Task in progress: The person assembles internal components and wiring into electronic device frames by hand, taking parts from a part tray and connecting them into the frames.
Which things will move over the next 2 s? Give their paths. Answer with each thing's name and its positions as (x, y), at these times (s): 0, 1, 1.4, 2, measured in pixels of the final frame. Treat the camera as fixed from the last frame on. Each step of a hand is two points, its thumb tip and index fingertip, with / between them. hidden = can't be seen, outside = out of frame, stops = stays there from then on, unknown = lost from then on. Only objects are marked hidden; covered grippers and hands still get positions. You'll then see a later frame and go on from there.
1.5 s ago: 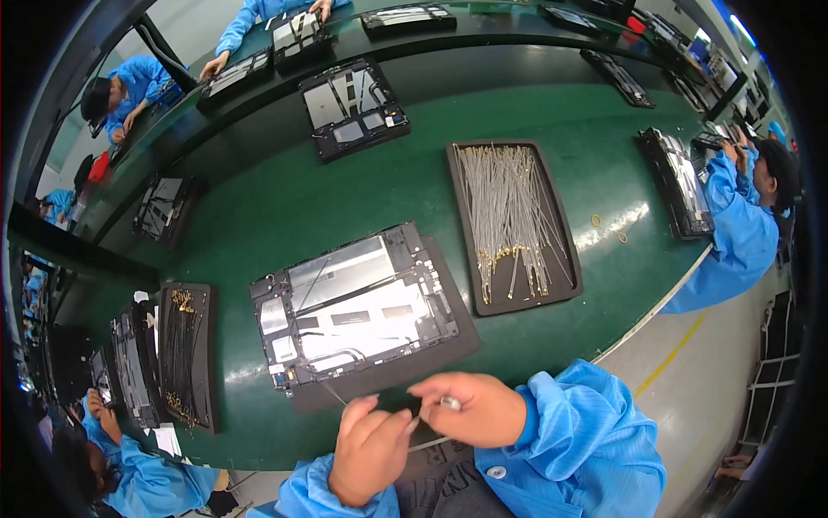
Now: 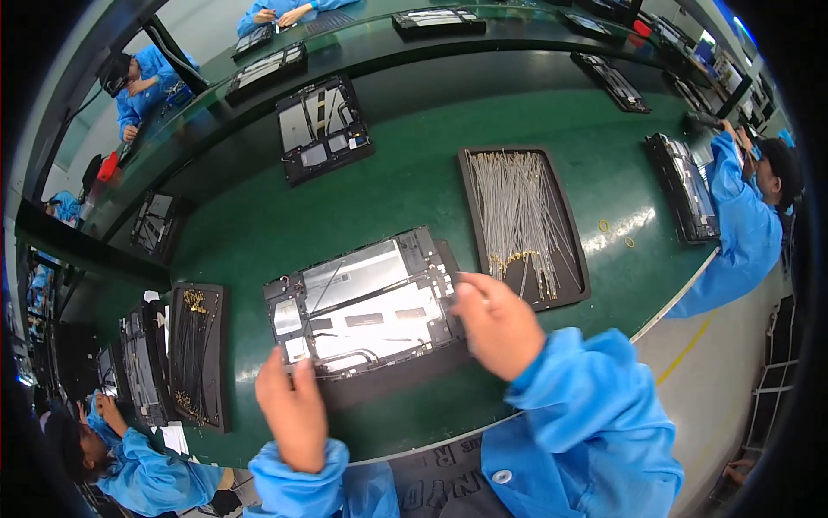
device frame on black foam pad: (365, 308) (304, 278) (208, 218) (187, 196)
device frame on black foam pad: (322, 127) (322, 127) (322, 127) (294, 144)
small white hand tool: hidden (419, 386) (366, 287) (323, 195)
left hand: (310, 366)/(298, 349) (236, 342)/(248, 331) (203, 267)/(212, 261) (212, 259)/(228, 259)
right hand: (461, 297)/(456, 287) (365, 327)/(379, 353) (265, 221)/(279, 252) (312, 142)/(313, 165)

